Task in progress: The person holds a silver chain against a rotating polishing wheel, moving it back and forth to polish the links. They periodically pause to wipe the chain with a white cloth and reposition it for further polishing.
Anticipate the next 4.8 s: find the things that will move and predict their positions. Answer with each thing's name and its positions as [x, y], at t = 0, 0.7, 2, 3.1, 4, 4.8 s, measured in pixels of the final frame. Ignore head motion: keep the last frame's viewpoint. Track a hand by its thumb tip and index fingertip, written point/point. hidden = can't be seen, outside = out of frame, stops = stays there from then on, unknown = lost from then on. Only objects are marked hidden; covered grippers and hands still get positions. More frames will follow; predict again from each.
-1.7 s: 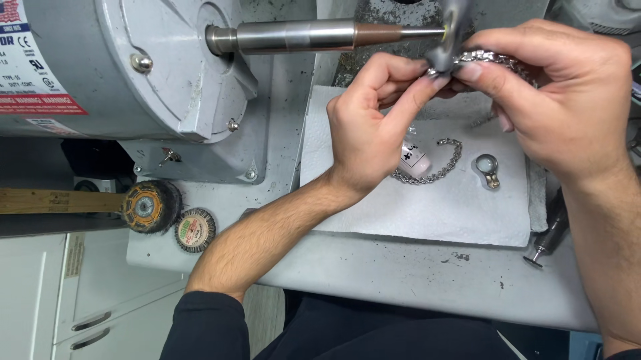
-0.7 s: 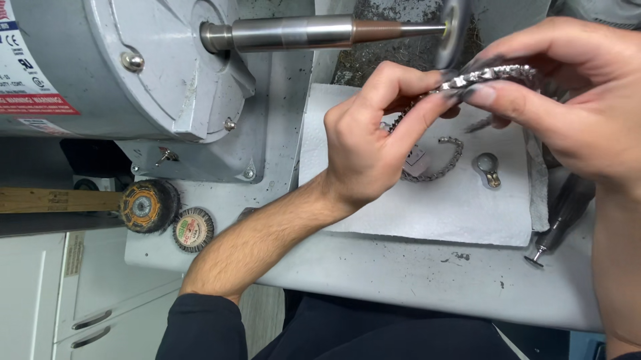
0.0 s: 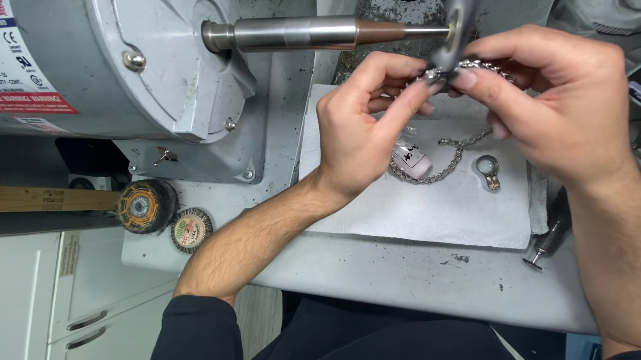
silver chain: [463, 66] [468, 62] [462, 75] [469, 58] stops
left hand: [428, 85]/[425, 75] [438, 79]/[431, 74] [439, 87]/[426, 86] [438, 76]/[431, 70] stops
right hand: [453, 71]/[461, 56] [460, 56]/[465, 46] [460, 85]/[476, 64] [461, 58]/[461, 51] [455, 55]/[455, 55] [461, 55]/[460, 50]

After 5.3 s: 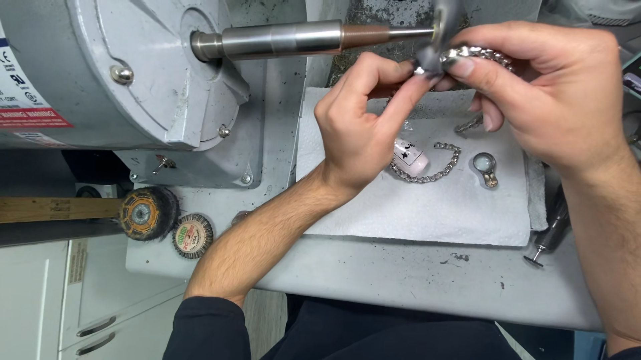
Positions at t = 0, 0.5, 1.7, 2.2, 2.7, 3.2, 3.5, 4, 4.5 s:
silver chain: [453, 54] [453, 64] [431, 207] [448, 200] [449, 199] [449, 199] [436, 176] [434, 91] [418, 72]
pale pink wrapped polishing compound bar: [410, 157] [410, 157] [406, 117] [440, 77] [438, 79] [437, 80] [427, 129] [418, 161] [418, 161]
left hand: [420, 75]/[406, 82] [428, 84]/[413, 84] [419, 210]/[407, 199] [436, 195]/[422, 188] [439, 193]/[422, 188] [437, 195]/[420, 190] [422, 175]/[401, 166] [416, 107]/[411, 98] [415, 82]/[409, 74]
right hand: [451, 56]/[451, 47] [459, 62]/[459, 51] [400, 139]/[411, 112] [429, 99]/[456, 56] [428, 100]/[453, 58] [427, 101]/[450, 61] [406, 148]/[418, 136] [449, 104]/[435, 85] [457, 60]/[428, 70]

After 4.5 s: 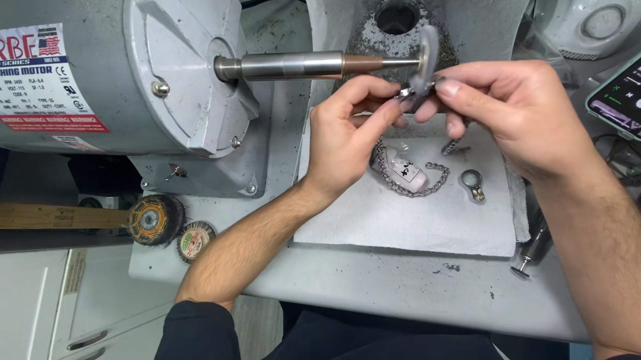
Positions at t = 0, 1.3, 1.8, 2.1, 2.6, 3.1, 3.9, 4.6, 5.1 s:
silver chain: [409, 94] [438, 79] [438, 79] [440, 79] [435, 80] [436, 77] [429, 98] [413, 91] [413, 90]
left hand: [406, 102]/[401, 96] [422, 100]/[409, 92] [418, 100]/[407, 96] [422, 100]/[409, 98] [417, 98]/[403, 100] [412, 99]/[400, 99] [418, 118]/[407, 106] [409, 104]/[403, 101] [408, 104]/[399, 103]
right hand: [441, 85]/[417, 93] [458, 72]/[439, 81] [455, 74]/[439, 79] [459, 73]/[443, 78] [451, 76]/[436, 82] [449, 77]/[431, 78] [449, 94]/[440, 96] [446, 77]/[426, 83] [442, 76]/[426, 89]

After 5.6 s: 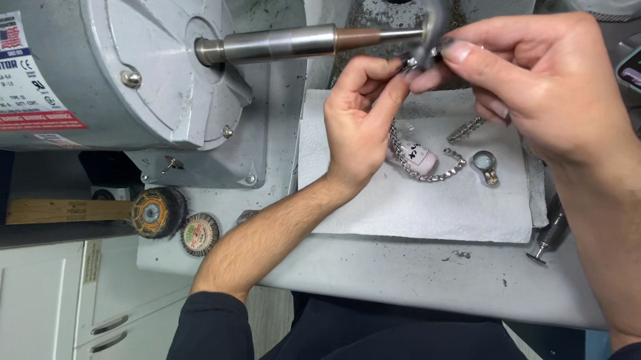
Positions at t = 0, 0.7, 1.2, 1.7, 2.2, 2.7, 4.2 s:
silver chain: [413, 63] [431, 78] [412, 68] [415, 64] [431, 80] [419, 79] [410, 69]
left hand: [407, 80]/[399, 76] [418, 95]/[406, 88] [408, 83]/[405, 67] [412, 77]/[406, 64] [412, 98]/[403, 86] [410, 91]/[404, 78] [412, 79]/[403, 69]
right hand: [450, 41]/[428, 58] [463, 69]/[445, 78] [448, 55]/[425, 59] [448, 57]/[429, 55] [462, 70]/[440, 78] [451, 66]/[435, 64] [447, 52]/[427, 55]

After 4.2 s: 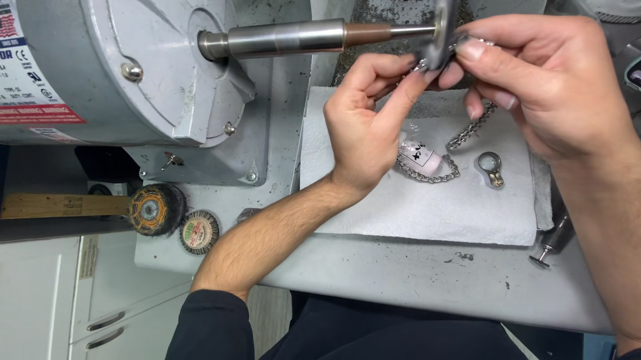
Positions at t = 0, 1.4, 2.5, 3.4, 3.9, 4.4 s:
silver chain: [423, 65] [455, 115] [463, 212] [470, 209] stops
pale pink wrapped polishing compound bar: [421, 158] [421, 158] [436, 84] stops
left hand: [424, 75]/[415, 65] [432, 129]/[426, 109] [452, 208]/[445, 205] [457, 203]/[444, 201] [459, 207]/[441, 207] [456, 207]/[439, 210]
right hand: [462, 48]/[441, 51] [510, 91]/[469, 101] [431, 108]/[457, 67] [430, 109]/[456, 60] [428, 111]/[457, 61] [428, 114]/[460, 59]

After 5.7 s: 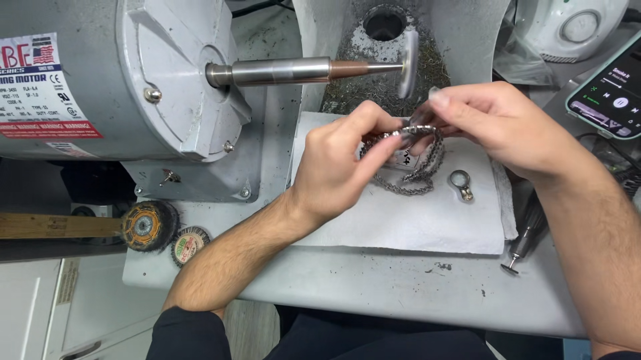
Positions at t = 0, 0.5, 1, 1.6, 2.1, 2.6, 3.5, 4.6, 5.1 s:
silver chain: [413, 131] [399, 105] [391, 94] [391, 94] [398, 96] [396, 93] [395, 94] [391, 96] [405, 104]
left hand: [395, 138]/[393, 129] [391, 115]/[383, 112] [382, 105]/[376, 99] [388, 104]/[382, 103] [393, 105]/[389, 98] [391, 104]/[384, 102] [391, 103]/[390, 100] [391, 105]/[383, 105] [402, 113]/[389, 113]
right hand: [431, 99]/[408, 130] [424, 104]/[411, 107] [421, 90]/[407, 90] [426, 89]/[413, 90] [441, 90]/[425, 87] [434, 89]/[421, 84] [439, 89]/[425, 91] [428, 91]/[416, 86] [432, 101]/[420, 115]

